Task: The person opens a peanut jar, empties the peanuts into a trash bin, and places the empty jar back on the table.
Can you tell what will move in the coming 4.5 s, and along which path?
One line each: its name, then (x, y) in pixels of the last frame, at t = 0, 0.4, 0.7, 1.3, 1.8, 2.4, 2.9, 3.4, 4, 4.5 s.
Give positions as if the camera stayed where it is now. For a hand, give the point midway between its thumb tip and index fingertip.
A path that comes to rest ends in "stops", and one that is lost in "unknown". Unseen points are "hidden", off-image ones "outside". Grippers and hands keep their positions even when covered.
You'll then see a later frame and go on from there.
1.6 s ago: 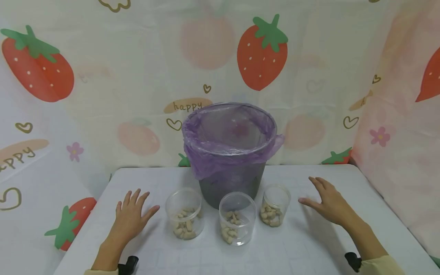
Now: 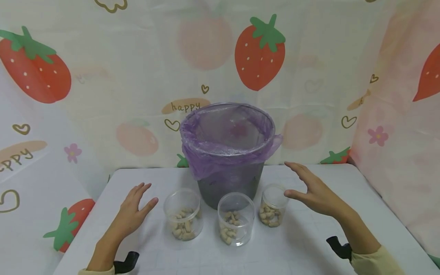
left hand: (156, 188) (157, 187) (159, 186) (163, 187) (168, 190) (172, 194) (174, 195) (175, 196) (176, 200) (178, 204)
right hand: (277, 174) (265, 176) (257, 177) (243, 184) (227, 192) (203, 199) (189, 196) (186, 198) (189, 203) (187, 206)

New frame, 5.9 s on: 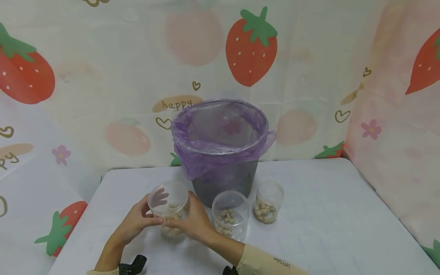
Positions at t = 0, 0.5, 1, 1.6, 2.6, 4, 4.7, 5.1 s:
clear plastic peanut jar: (171, 212) (169, 204) (167, 199) (181, 188) (224, 189) (226, 197) (230, 198) (232, 200)
clear round plastic lid: (168, 198) (165, 191) (163, 183) (179, 168) (225, 168) (228, 177) (233, 179) (234, 181)
left hand: (166, 199) (163, 193) (161, 188) (174, 176) (216, 177) (219, 180) (224, 182) (227, 184)
right hand: (174, 201) (171, 194) (171, 191) (187, 178) (230, 180) (250, 169) (233, 171) (222, 177)

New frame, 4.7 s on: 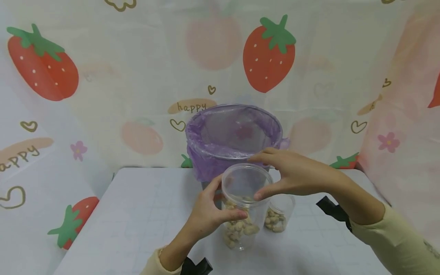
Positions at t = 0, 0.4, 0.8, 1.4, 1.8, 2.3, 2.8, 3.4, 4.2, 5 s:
right hand: (247, 176) (235, 181) (235, 185) (233, 184) (231, 185) (231, 185) (232, 189) (234, 181) (235, 182) (234, 186)

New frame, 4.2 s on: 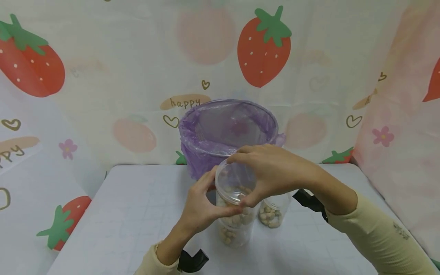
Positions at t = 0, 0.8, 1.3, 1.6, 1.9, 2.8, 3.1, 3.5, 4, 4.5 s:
clear plastic peanut jar: (236, 196) (239, 200) (242, 202) (245, 207) (239, 197) (235, 196) (234, 197) (234, 198) (237, 208) (237, 204)
clear round plastic lid: (239, 181) (243, 183) (241, 188) (246, 194) (240, 181) (239, 180) (240, 182) (240, 182) (242, 185) (241, 181)
left hand: (232, 183) (236, 187) (235, 188) (239, 194) (235, 187) (233, 187) (233, 188) (232, 188) (232, 194) (231, 192)
right hand: (230, 180) (229, 184) (229, 191) (237, 200) (224, 189) (228, 185) (226, 183) (225, 183) (232, 191) (230, 186)

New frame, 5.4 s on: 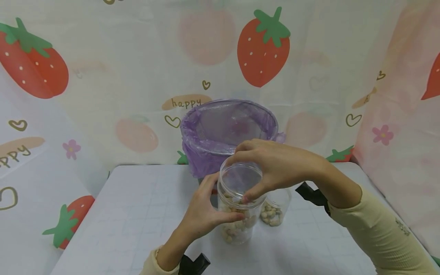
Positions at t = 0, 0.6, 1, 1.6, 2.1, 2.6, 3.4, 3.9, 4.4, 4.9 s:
clear round plastic lid: (243, 176) (244, 169) (253, 157) (289, 124) (305, 125) (304, 142) (297, 163) (295, 170) (296, 174) (296, 175)
right hand: (231, 182) (233, 174) (241, 161) (276, 124) (290, 125) (291, 141) (286, 159) (284, 165) (284, 169) (283, 171)

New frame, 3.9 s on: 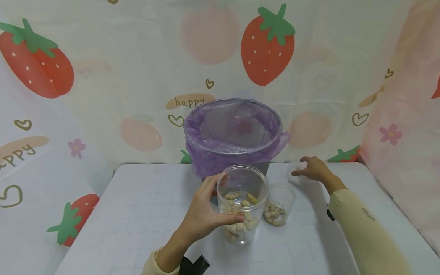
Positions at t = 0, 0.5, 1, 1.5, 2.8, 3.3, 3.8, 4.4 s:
right hand: (288, 165) (288, 170) (287, 171) (287, 171) (293, 142) (290, 130) (279, 121) (272, 123)

